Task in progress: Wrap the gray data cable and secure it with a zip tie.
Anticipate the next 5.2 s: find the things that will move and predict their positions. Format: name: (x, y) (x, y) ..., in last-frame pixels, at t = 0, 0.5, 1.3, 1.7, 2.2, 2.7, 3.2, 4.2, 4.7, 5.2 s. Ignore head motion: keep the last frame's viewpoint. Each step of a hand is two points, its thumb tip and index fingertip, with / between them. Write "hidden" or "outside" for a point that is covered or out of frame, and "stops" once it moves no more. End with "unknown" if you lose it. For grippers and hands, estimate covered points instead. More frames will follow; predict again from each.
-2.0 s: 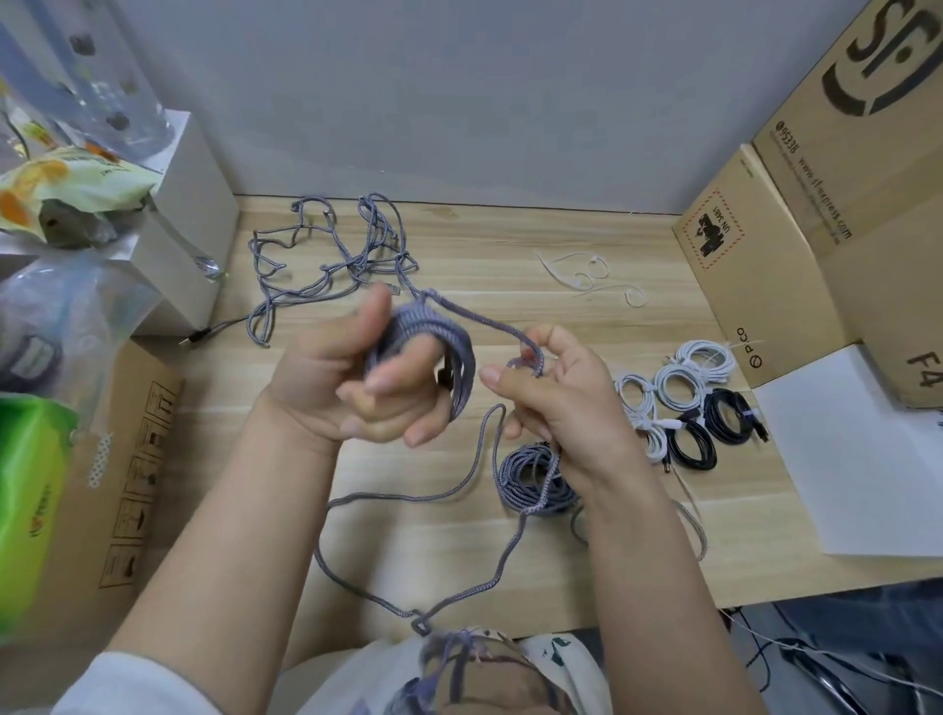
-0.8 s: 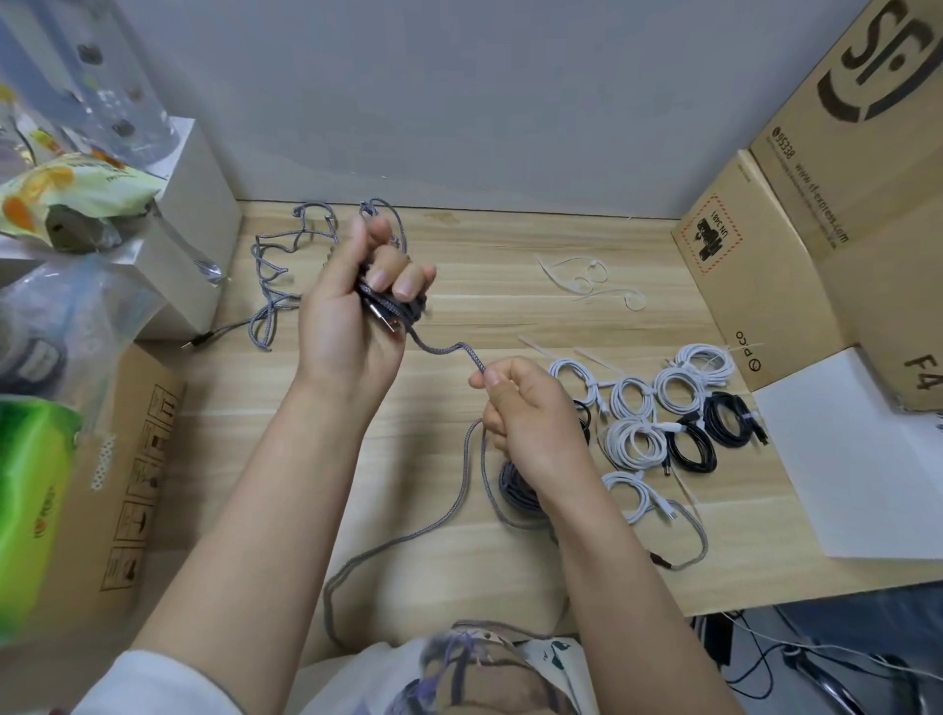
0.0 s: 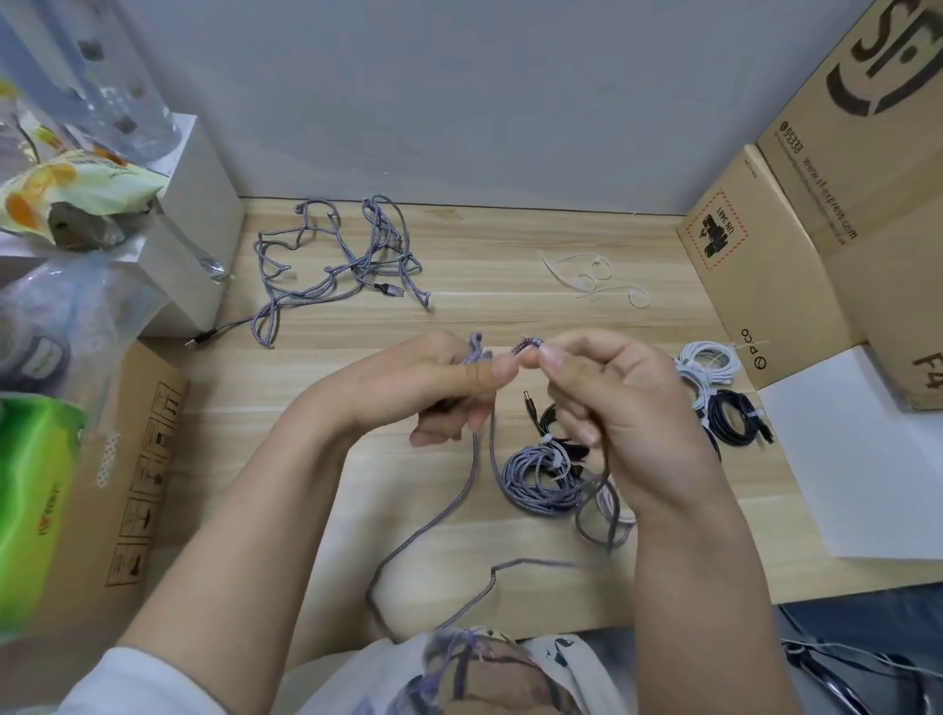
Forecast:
gray braided data cable: (471, 357) (508, 320) (432, 297) (477, 406) (458, 315) (389, 279) (415, 293) (425, 287) (475, 377) (414, 258)
left hand: (529, 360)/(474, 425) (521, 335)/(515, 380) (473, 295)/(473, 341) (502, 320)/(491, 465) (446, 270)/(443, 351) (433, 267)/(447, 287) (515, 378)/(478, 309) (500, 320)/(478, 325) (507, 426)/(435, 427) (408, 170)/(449, 160)
right hand: (526, 352)/(526, 363) (535, 316)/(508, 355) (479, 359)/(488, 427) (508, 342)/(537, 398) (515, 331)/(500, 399) (444, 410)/(458, 461) (488, 431)/(493, 411) (562, 321)/(533, 301) (578, 311)/(589, 318) (541, 343)/(535, 394)

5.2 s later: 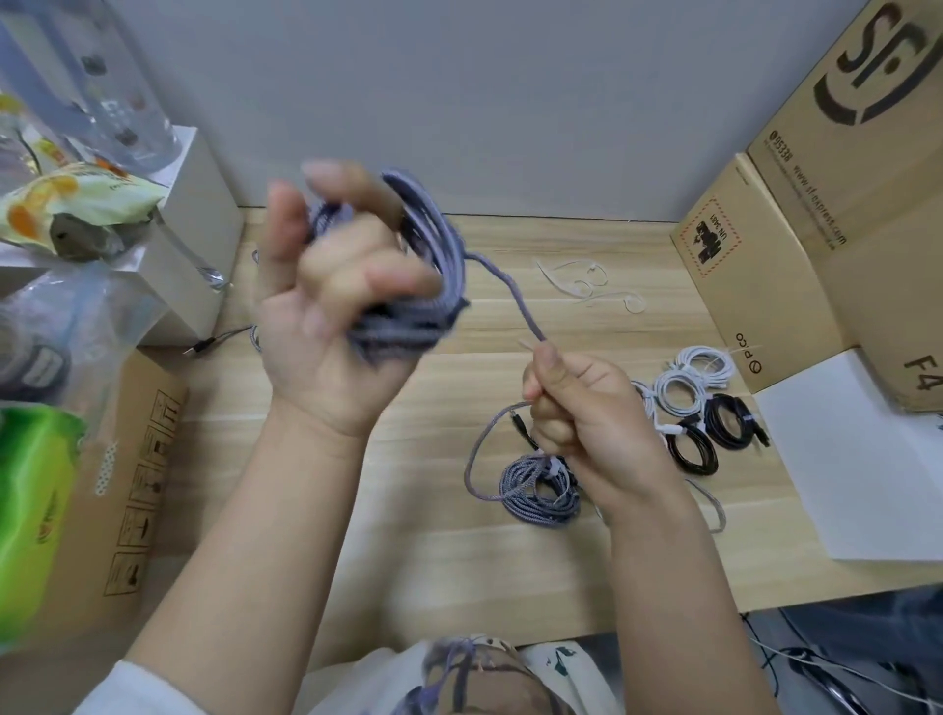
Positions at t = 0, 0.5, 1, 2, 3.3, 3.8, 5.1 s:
gray braided data cable: (413, 265) (429, 296) (491, 334) (473, 410) (464, 402) (454, 296) (445, 377)
left hand: (406, 180)/(445, 171) (422, 234)/(439, 238) (550, 341)/(479, 416) (487, 452)/(455, 499) (476, 298)/(507, 461) (349, 211)/(534, 310) (456, 274)/(478, 426)
right hand: (538, 348)/(532, 398) (478, 385)/(499, 420) (493, 406)/(499, 396) (548, 329)/(583, 335) (530, 338)/(537, 348) (517, 351)/(489, 362) (533, 349)/(548, 352)

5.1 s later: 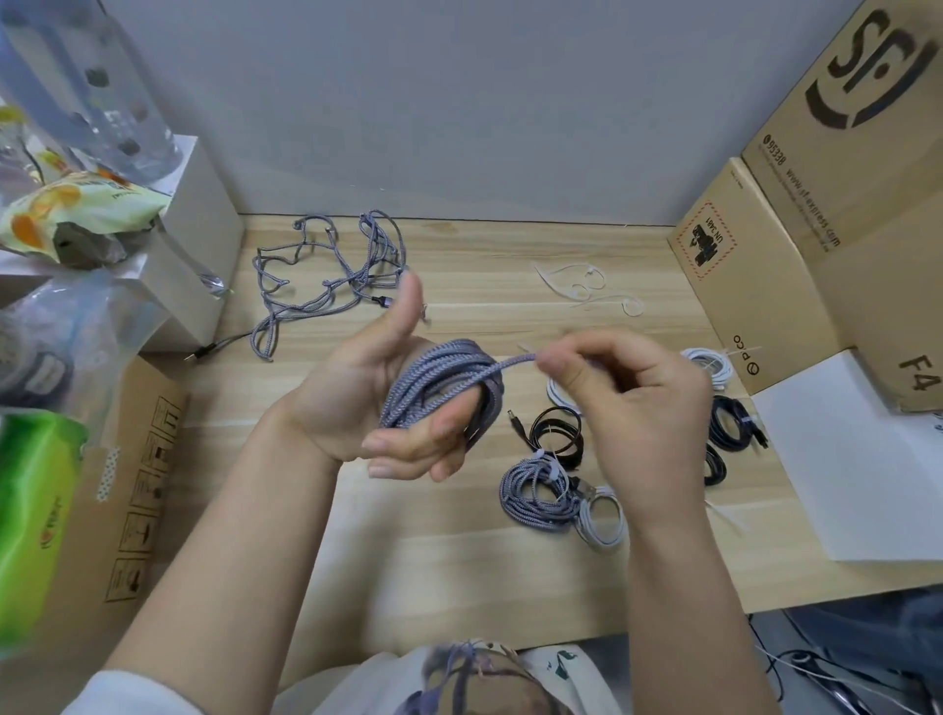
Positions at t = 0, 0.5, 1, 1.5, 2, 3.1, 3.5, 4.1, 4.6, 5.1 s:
gray braided data cable: (442, 380) (426, 309) (456, 330) (463, 420) (464, 403) (477, 424) (476, 423) (495, 386) (522, 306) (507, 291)
white zip tie: (629, 304) (629, 304) (629, 304) (629, 304) (629, 304) (629, 304) (629, 304) (629, 304) (629, 304) (591, 298)
left hand: (452, 279)/(475, 428) (382, 212)/(475, 248) (518, 318)/(507, 402) (502, 359)/(521, 456) (497, 360)/(519, 418) (494, 323)/(519, 460) (499, 305)/(508, 478) (510, 331)/(512, 378) (544, 320)/(540, 308) (507, 300)/(508, 292)
right hand: (529, 352)/(543, 355) (473, 401)/(449, 391) (467, 417)/(472, 420) (483, 403)/(518, 393) (522, 359)/(549, 355) (476, 392)/(526, 354) (466, 401)/(462, 377) (501, 319)/(510, 357) (538, 260)/(525, 308) (615, 289)/(611, 288)

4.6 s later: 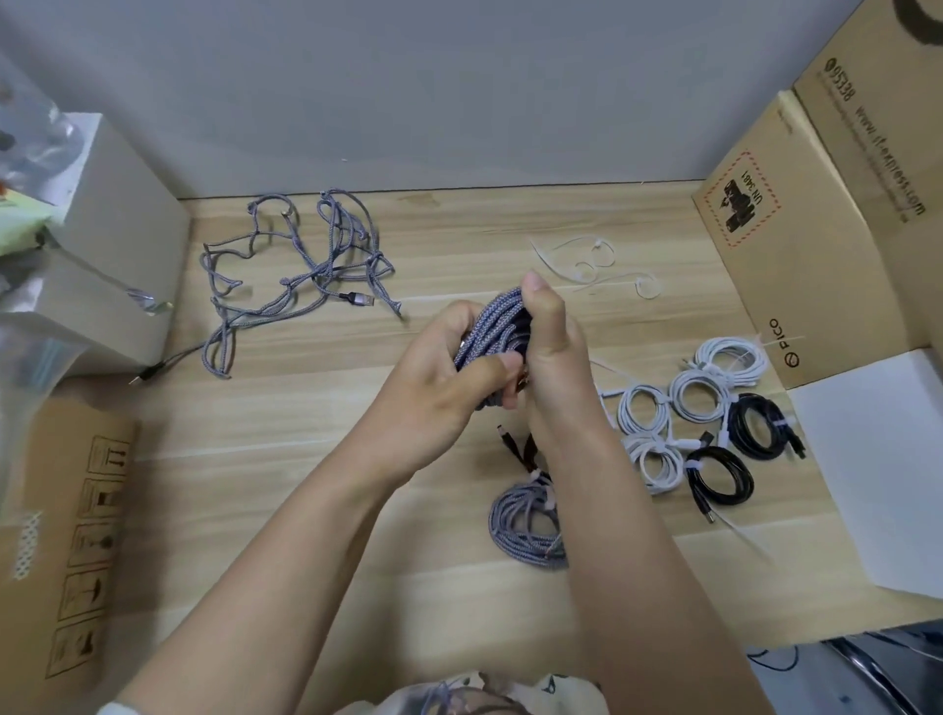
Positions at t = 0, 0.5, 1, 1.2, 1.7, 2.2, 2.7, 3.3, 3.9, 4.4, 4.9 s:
gray braided data cable: (494, 336) (483, 300) (479, 317) (473, 334) (447, 376) (395, 398) (386, 388) (423, 401) (426, 401) (423, 393) (444, 419)
white zip tie: (642, 283) (598, 280) (621, 283) (614, 255) (456, 452) (411, 461) (386, 464) (476, 448) (478, 441) (441, 468) (466, 512)
left hand: (522, 356)/(515, 342) (485, 310)/(484, 303) (481, 325)/(482, 322) (475, 336)/(468, 346) (476, 387)/(462, 382) (448, 417)/(417, 393) (427, 397)/(399, 387) (448, 420)/(438, 402) (468, 420)/(445, 396) (458, 419)/(435, 386) (486, 452)/(464, 409)
right hand: (513, 273)/(500, 335) (626, 268)/(622, 266) (626, 300)/(624, 285) (603, 298)/(601, 270) (493, 408)/(483, 448) (448, 464)/(447, 512) (416, 491)/(434, 565) (447, 459)/(447, 483) (487, 457)/(521, 503) (435, 479)/(489, 536) (472, 475)/(545, 542)

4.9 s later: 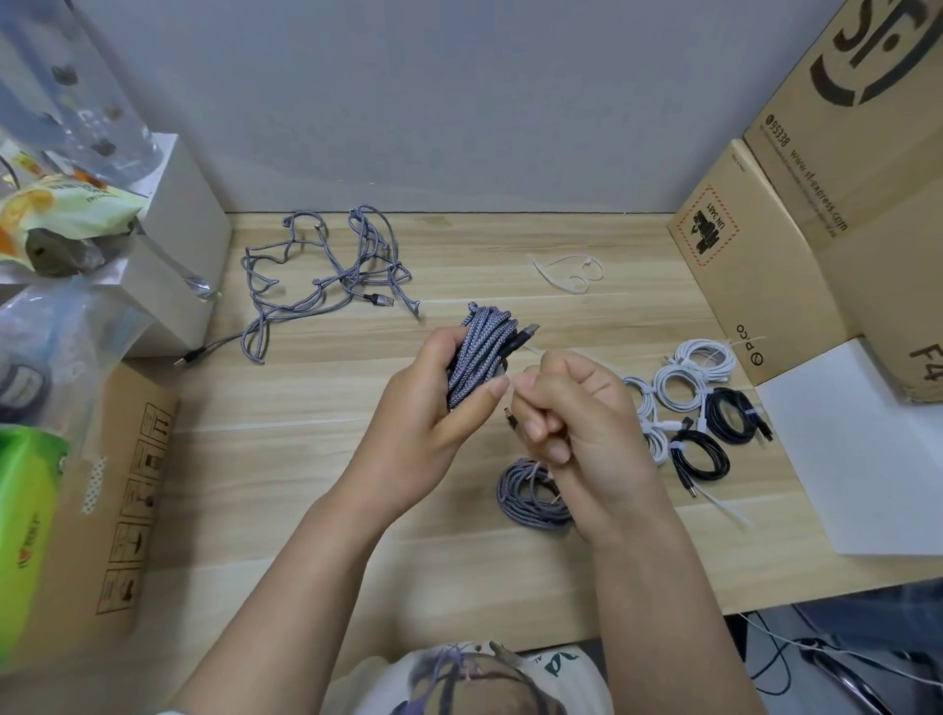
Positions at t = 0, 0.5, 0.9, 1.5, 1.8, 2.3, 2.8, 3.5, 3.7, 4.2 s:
gray braided data cable: (480, 351) (482, 349) (478, 358) (471, 359) (468, 353) (488, 369) (478, 358) (480, 359) (481, 360) (487, 380)
white zip tie: (510, 386) (506, 382) (500, 386) (489, 380) (535, 408) (554, 316) (503, 336) (483, 351) stops
left hand: (514, 374)/(495, 345) (502, 372)/(503, 344) (492, 372)/(496, 356) (478, 366)/(491, 361) (476, 360)/(479, 374) (498, 369)/(510, 376) (499, 364)/(504, 359) (499, 379)/(493, 380) (506, 379)/(496, 381) (501, 414)/(498, 393)
right hand: (507, 381)/(565, 416) (500, 387)/(555, 422) (498, 354)/(524, 412) (493, 383)/(486, 387) (530, 373)/(468, 392) (574, 316)/(547, 410) (523, 355)/(538, 425) (504, 365)/(523, 425) (501, 363)/(517, 419) (494, 354)/(512, 356)

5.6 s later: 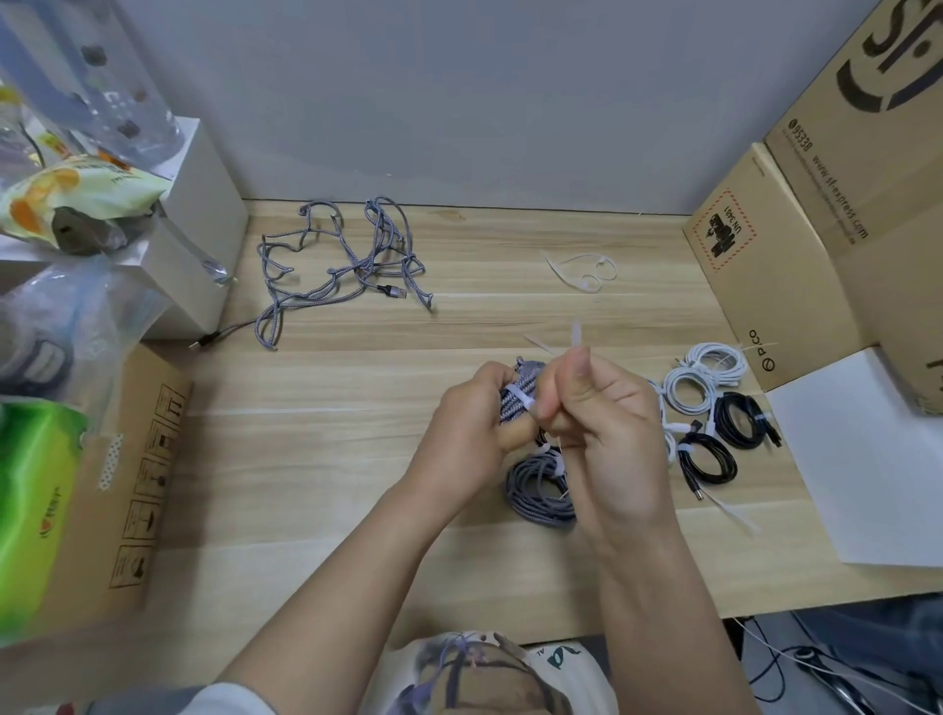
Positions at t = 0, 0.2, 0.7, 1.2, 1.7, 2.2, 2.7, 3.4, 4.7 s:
gray braided data cable: (522, 391) (534, 380) (552, 397) (533, 388) (565, 417) (555, 403) (544, 378) (532, 358) (494, 403)
white zip tie: (525, 395) (537, 388) (546, 374) (547, 388) (561, 394) (560, 364) (561, 356) (539, 384) (502, 387)
left hand: (527, 420)/(521, 402) (542, 401)/(533, 393) (568, 398)/(562, 388) (568, 415)/(560, 376) (598, 405)/(612, 411) (541, 349)/(571, 377) (531, 370)/(571, 376) (540, 391)/(536, 406) (537, 453)/(503, 441)
right hand: (566, 341)/(546, 421) (627, 330)/(594, 408) (708, 306)/(645, 361) (648, 291)/(578, 332) (677, 268)/(643, 327) (679, 276)/(652, 316) (702, 282)/(681, 326) (567, 380)/(586, 414) (532, 394)/(515, 406)

